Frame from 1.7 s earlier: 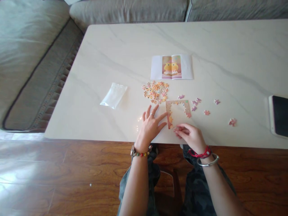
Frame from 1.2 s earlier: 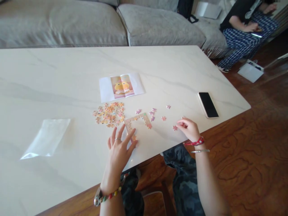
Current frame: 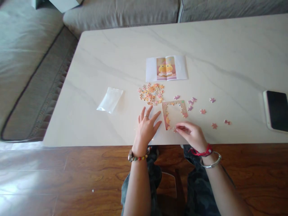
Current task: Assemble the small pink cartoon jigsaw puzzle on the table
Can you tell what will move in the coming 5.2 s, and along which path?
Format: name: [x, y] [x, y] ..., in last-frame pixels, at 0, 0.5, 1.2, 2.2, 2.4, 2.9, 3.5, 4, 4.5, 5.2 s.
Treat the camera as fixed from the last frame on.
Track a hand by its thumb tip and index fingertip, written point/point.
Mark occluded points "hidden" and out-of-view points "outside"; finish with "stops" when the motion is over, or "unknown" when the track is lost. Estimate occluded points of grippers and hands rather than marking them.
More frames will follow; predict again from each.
pale pink puzzle piece: [175, 129] [232, 120] [198, 121] hidden hidden [197, 120] stops
dark pink puzzle piece: [227, 122] [227, 122] [227, 122] [227, 122] [227, 122] [228, 121] [214, 119] [225, 120] [226, 120] [227, 119]
left hand: [159, 122]/[160, 113] [187, 123]/[190, 114] [163, 119]/[164, 110] [165, 120]/[165, 109] [165, 120]/[165, 107] [169, 117]/[164, 101] [167, 117]/[162, 103] [166, 117]/[163, 104] [167, 117]/[164, 104] [170, 118]/[168, 105]
right hand: [178, 129]/[177, 127] [233, 118]/[236, 116] [201, 121]/[198, 119] [187, 117]/[181, 112] [197, 116]/[190, 110] [230, 123]/[229, 120] [218, 119]/[214, 116] [226, 119]/[226, 120] [211, 117]/[208, 113] [202, 112]/[201, 115]

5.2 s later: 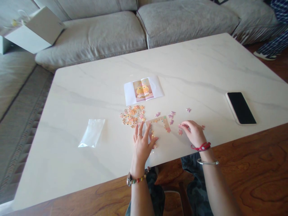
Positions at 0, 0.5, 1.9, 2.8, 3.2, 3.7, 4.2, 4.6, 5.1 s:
coral pink puzzle piece: [196, 133] [196, 133] [196, 133] [194, 130] [188, 133] [170, 134] stops
peach pink puzzle piece: [180, 125] [176, 131] [189, 128] stops
left hand: [155, 137]/[150, 125] [156, 137]/[150, 125] [157, 137]/[153, 125] [163, 137]/[158, 125] [163, 137]/[159, 125] [159, 137]/[155, 126] [160, 137]/[157, 126] [161, 137]/[157, 126] [161, 136]/[161, 128]
right hand: [182, 126]/[182, 128] [179, 129]/[177, 130] [198, 133]/[198, 129] [195, 129]/[194, 129] [188, 133]/[190, 134] [171, 134]/[171, 134] stops

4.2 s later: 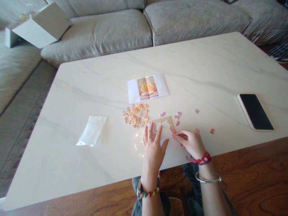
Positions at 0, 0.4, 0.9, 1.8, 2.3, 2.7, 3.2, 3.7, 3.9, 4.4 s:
dark pink puzzle piece: [212, 131] [212, 131] [212, 131] [212, 131] [212, 130] [209, 131] [191, 129] [177, 134] [176, 135] [174, 135]
coral pink puzzle piece: [174, 136] [175, 136] [175, 137] [189, 131] [200, 133] stops
left hand: [165, 139]/[162, 127] [165, 139]/[162, 127] [166, 139]/[166, 129] [168, 138]/[169, 137] [161, 137]/[161, 134] [163, 138]/[163, 134] [159, 139]/[161, 135] [158, 139]/[160, 135] [161, 139]/[162, 135] [171, 139]/[174, 133]
right hand: [176, 136]/[175, 138] [178, 135]/[176, 137] [178, 136]/[176, 136] [189, 132]/[187, 130] [218, 131]/[215, 128] [211, 131]/[212, 133] [192, 129]/[191, 124] [179, 136]/[179, 134] [177, 136]/[177, 136] [177, 135]/[175, 136]

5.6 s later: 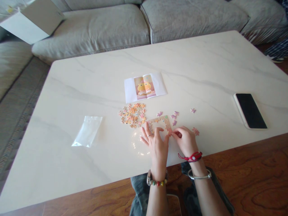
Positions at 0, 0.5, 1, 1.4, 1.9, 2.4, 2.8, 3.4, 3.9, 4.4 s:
left hand: [166, 135]/[163, 132] [165, 136]/[160, 131] [148, 139]/[147, 131] [149, 139]/[150, 130] [148, 139]/[149, 131] [148, 139]/[149, 131] [147, 140]/[149, 131] [146, 139]/[148, 130] [147, 141]/[149, 131] [146, 141]/[149, 130]
right hand: [173, 133]/[173, 136] [175, 131]/[173, 132] [174, 133]/[169, 127] [174, 133]/[168, 128] [174, 134]/[169, 129] [174, 134]/[169, 128] [175, 133]/[169, 127] [179, 132]/[174, 124] [180, 132]/[174, 124] [182, 131]/[177, 125]

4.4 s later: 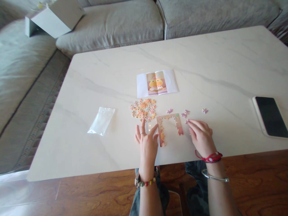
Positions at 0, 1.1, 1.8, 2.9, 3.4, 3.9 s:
left hand: [155, 136]/[158, 126] [171, 132]/[175, 128] [171, 130]/[174, 128] [141, 123]/[141, 118] [141, 129]/[140, 121] [146, 125]/[145, 117]
right hand: [192, 129]/[187, 123] [194, 124]/[188, 121] [194, 127]/[189, 123] [191, 127]/[186, 124] stops

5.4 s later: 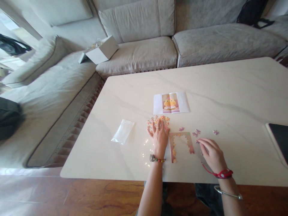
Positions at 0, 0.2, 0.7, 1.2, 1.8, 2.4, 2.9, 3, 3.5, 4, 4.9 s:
coral pink puzzle piece: hidden hidden [205, 155] [205, 155] [205, 155] [217, 151] [214, 154] [215, 155] [195, 154] [194, 153] [195, 150]
left hand: [167, 129]/[163, 121] [168, 130]/[165, 121] [172, 137]/[169, 128] [197, 154]/[199, 151] [199, 164]/[201, 161] [208, 156]/[208, 149] [196, 138]/[198, 134] [190, 139]/[193, 135] [188, 154]/[191, 151] [190, 156]/[193, 153] [190, 153]/[192, 153]
right hand: [202, 145]/[198, 141] [204, 146]/[199, 141] [206, 146]/[202, 140] [204, 148]/[202, 141] [211, 155]/[211, 155] [220, 154]/[219, 154] [218, 157]/[215, 155] [218, 157]/[217, 157] [199, 157]/[198, 156] [196, 155]/[195, 156] [195, 153]/[196, 153]

